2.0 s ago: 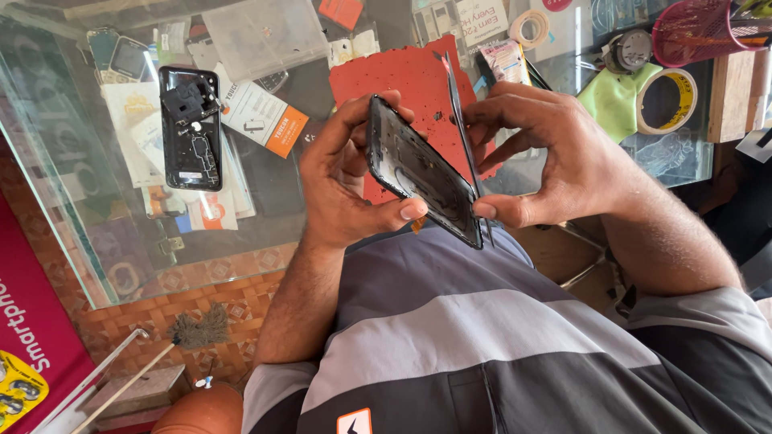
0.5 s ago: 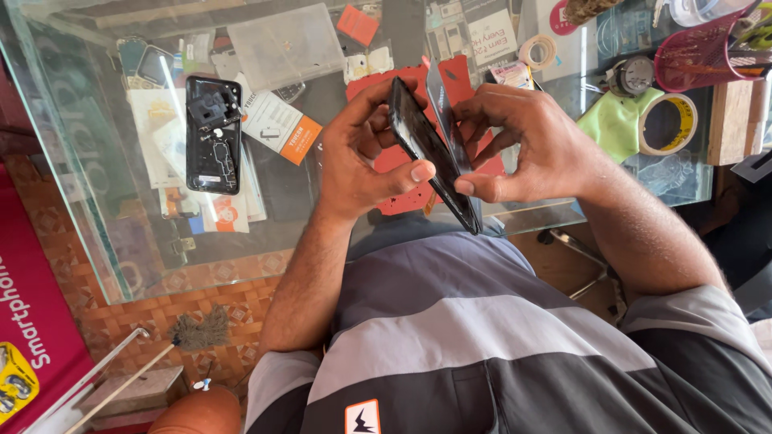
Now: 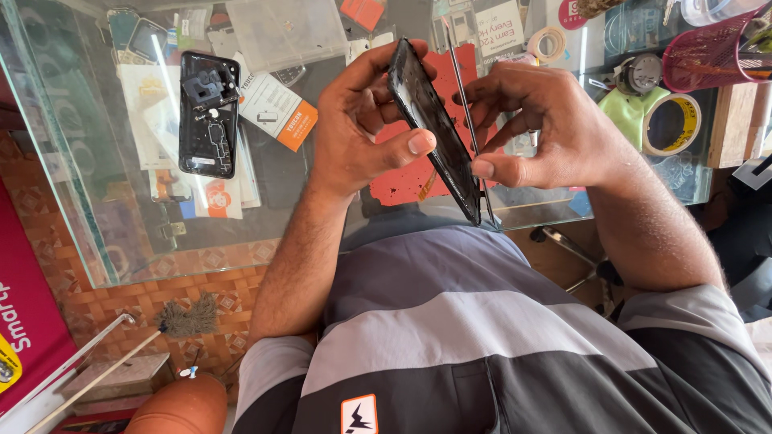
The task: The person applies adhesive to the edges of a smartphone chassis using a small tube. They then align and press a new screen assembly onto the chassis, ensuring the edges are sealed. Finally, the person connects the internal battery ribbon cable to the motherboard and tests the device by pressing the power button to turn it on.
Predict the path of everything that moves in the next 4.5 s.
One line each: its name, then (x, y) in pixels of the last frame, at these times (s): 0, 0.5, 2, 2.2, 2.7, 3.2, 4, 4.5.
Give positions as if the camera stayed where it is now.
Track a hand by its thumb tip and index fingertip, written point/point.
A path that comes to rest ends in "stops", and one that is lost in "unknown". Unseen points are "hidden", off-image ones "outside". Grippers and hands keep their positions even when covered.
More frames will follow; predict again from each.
smartphone chassis with battery and orange ribbon cables: (432, 128) (433, 126) (433, 126) (431, 126) (432, 125) (436, 129) (485, 119) (486, 121)
black replacement screen with Tessco film: (467, 121) (459, 119) (456, 116) (456, 116) (458, 118) (452, 122) (520, 118) (519, 122)
left hand: (427, 138)/(412, 54) (427, 139)/(413, 56) (431, 139)/(417, 56) (430, 138)/(414, 56) (430, 132)/(415, 51) (436, 128)/(421, 49) (514, 82)/(474, 64) (519, 87)/(470, 55)
right hand: (478, 166)/(463, 95) (474, 169)/(466, 96) (468, 156)/(463, 101) (468, 155)/(464, 99) (468, 170)/(455, 96) (466, 174)/(453, 103) (533, 131)/(483, 103) (533, 138)/(483, 105)

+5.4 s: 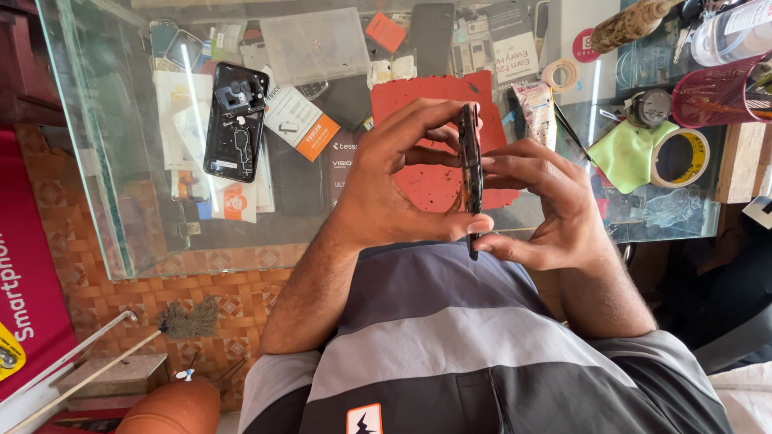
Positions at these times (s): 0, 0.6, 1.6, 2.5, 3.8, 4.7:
smartphone chassis with battery and orange ribbon cables: (468, 178) (462, 203) (440, 172) (443, 172) (452, 176) (448, 160)
black replacement screen with Tessco film: (478, 178) (473, 206) (445, 165) (448, 164) (456, 164) (450, 159)
left hand: (482, 224)/(466, 111) (465, 265)/(474, 145) (400, 141)/(434, 108) (406, 157)/(428, 105) (451, 214)/(421, 109) (439, 151)/(433, 103)
right hand: (479, 248)/(485, 162) (463, 254)/(479, 185) (488, 254)/(515, 213) (482, 259)/(513, 214) (495, 210)/(501, 204) (472, 252)/(488, 218)

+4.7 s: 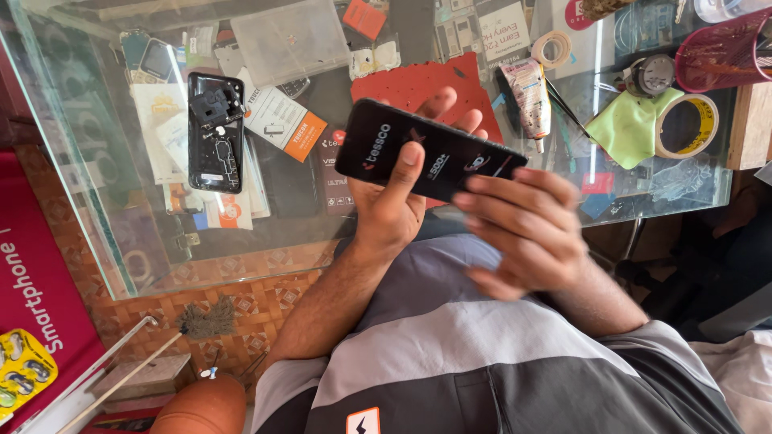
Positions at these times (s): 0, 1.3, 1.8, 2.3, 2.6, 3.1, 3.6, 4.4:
smartphone chassis with battery and orange ribbon cables: (428, 158) (418, 170) (445, 159) (517, 159) (477, 190) (483, 209) (490, 211) (426, 183)
black replacement screen with Tessco film: (429, 157) (418, 177) (444, 165) (514, 165) (477, 193) (483, 212) (490, 215) (431, 191)
left hand: (416, 151)/(407, 96) (381, 166)/(370, 139) (407, 187)/(406, 120) (422, 184)/(391, 112) (492, 198)/(487, 174) (483, 214)/(474, 204) (488, 221)/(476, 208) (415, 191)/(411, 174)
right hand: (462, 252)/(475, 216) (498, 209)/(513, 200) (498, 187)/(527, 158) (524, 170)/(561, 142) (485, 196)/(539, 165) (498, 208)/(518, 190) (501, 208)/(515, 189) (468, 210)/(475, 177)

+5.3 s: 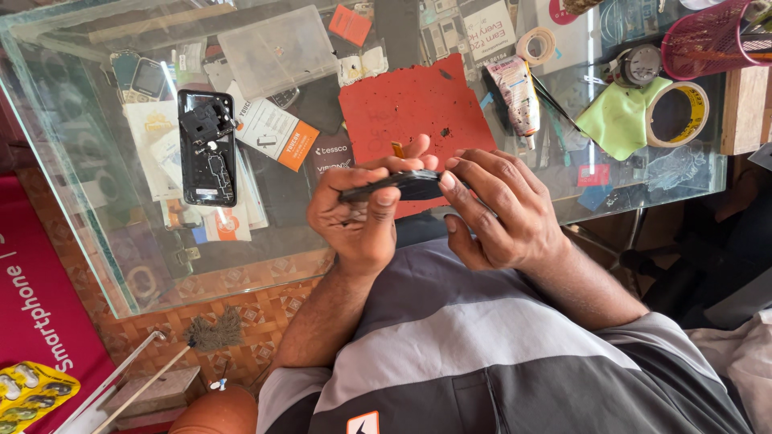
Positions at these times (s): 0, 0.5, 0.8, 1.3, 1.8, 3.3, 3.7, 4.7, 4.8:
smartphone chassis with battery and orange ribbon cables: (396, 182) (406, 181) (414, 194) (449, 181) (443, 161) (394, 160) (392, 205) (403, 291) (402, 296)
black replacement screen with Tessco film: (402, 189) (407, 190) (413, 200) hidden hidden hidden hidden (382, 277) (382, 281)
left hand: (391, 187)/(381, 172) (346, 189)/(343, 166) (342, 204)/(347, 181) (307, 157)/(368, 107) (444, 182)/(443, 133) (446, 186)/(379, 133) (444, 216)/(425, 172) (426, 292)/(363, 261) (430, 298)/(370, 267)
right hand: (456, 206)/(443, 175) (487, 191)/(504, 149) (449, 212)/(470, 168) (495, 167)/(488, 183) (512, 153)/(554, 128) (478, 193)/(477, 163) (472, 213)/(481, 183) (476, 237)/(484, 215) (470, 242)/(482, 217)

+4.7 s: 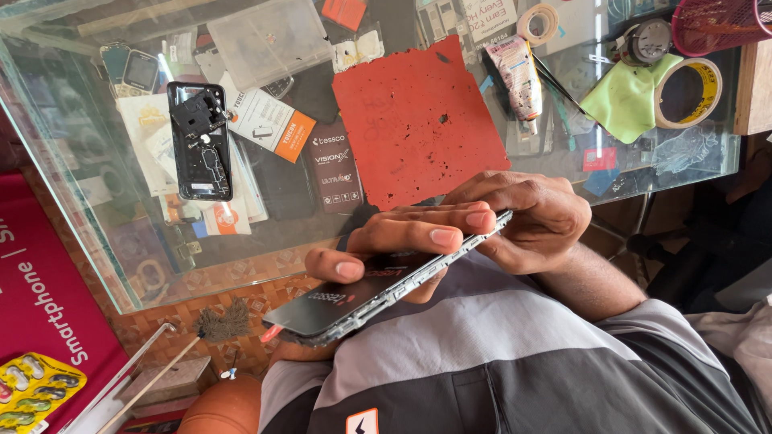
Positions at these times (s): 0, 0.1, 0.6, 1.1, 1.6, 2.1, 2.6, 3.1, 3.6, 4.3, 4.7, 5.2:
smartphone chassis with battery and orange ribbon cables: (396, 289) (395, 295) (405, 317) (383, 259) (385, 146) (398, 129) (400, 123) (409, 125) (424, 133) (482, 149) (487, 144) (435, 121)
black replacement screen with Tessco film: (374, 275) (374, 279) (381, 300) (381, 253) hidden hidden hidden hidden hidden hidden hidden hidden
left hand: (419, 290)/(351, 261) (423, 297)/(359, 267) (369, 317)/(356, 287) (443, 246)/(350, 245) (445, 183)/(362, 129) (437, 168)/(371, 108) (442, 169)/(370, 103) (450, 169)/(405, 116) (451, 176)/(417, 105) (478, 206)/(452, 136) (481, 210)/(455, 138) (397, 160)/(412, 83)
right hand: (472, 231)/(481, 208) (467, 237)/(479, 210) (463, 238)/(473, 216) (464, 228)/(475, 202) (461, 185)/(489, 132) (461, 183)/(490, 133) (458, 181)/(491, 126) (471, 182)/(489, 123) (530, 147)/(522, 97) (479, 168)/(509, 112) (477, 161)/(514, 117) (465, 190)/(494, 125)

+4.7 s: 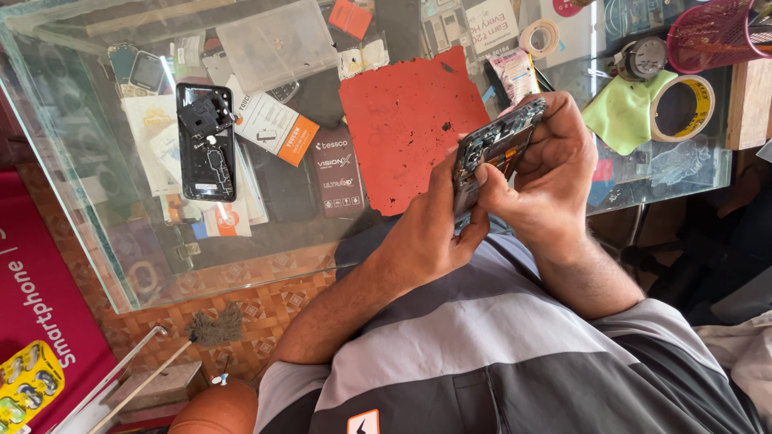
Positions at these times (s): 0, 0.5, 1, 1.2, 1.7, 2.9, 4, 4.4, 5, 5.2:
smartphone chassis with battery and orange ribbon cables: (492, 149) (443, 126) (442, 134) (421, 141) (429, 164) (431, 176) stops
black replacement screen with Tessco film: hidden hidden (441, 139) (419, 147) (425, 166) (427, 180) stops
left hand: (484, 213)/(461, 143) (405, 161)/(421, 90) (371, 136)/(401, 99) (395, 118)/(393, 98) (429, 139)/(414, 133) (442, 158)/(416, 149) stops
right hand: (482, 166)/(518, 124) (470, 192)/(501, 130) (474, 157)/(494, 151) (460, 171)/(468, 160) (472, 161)/(470, 157) (460, 175)/(466, 176) stops

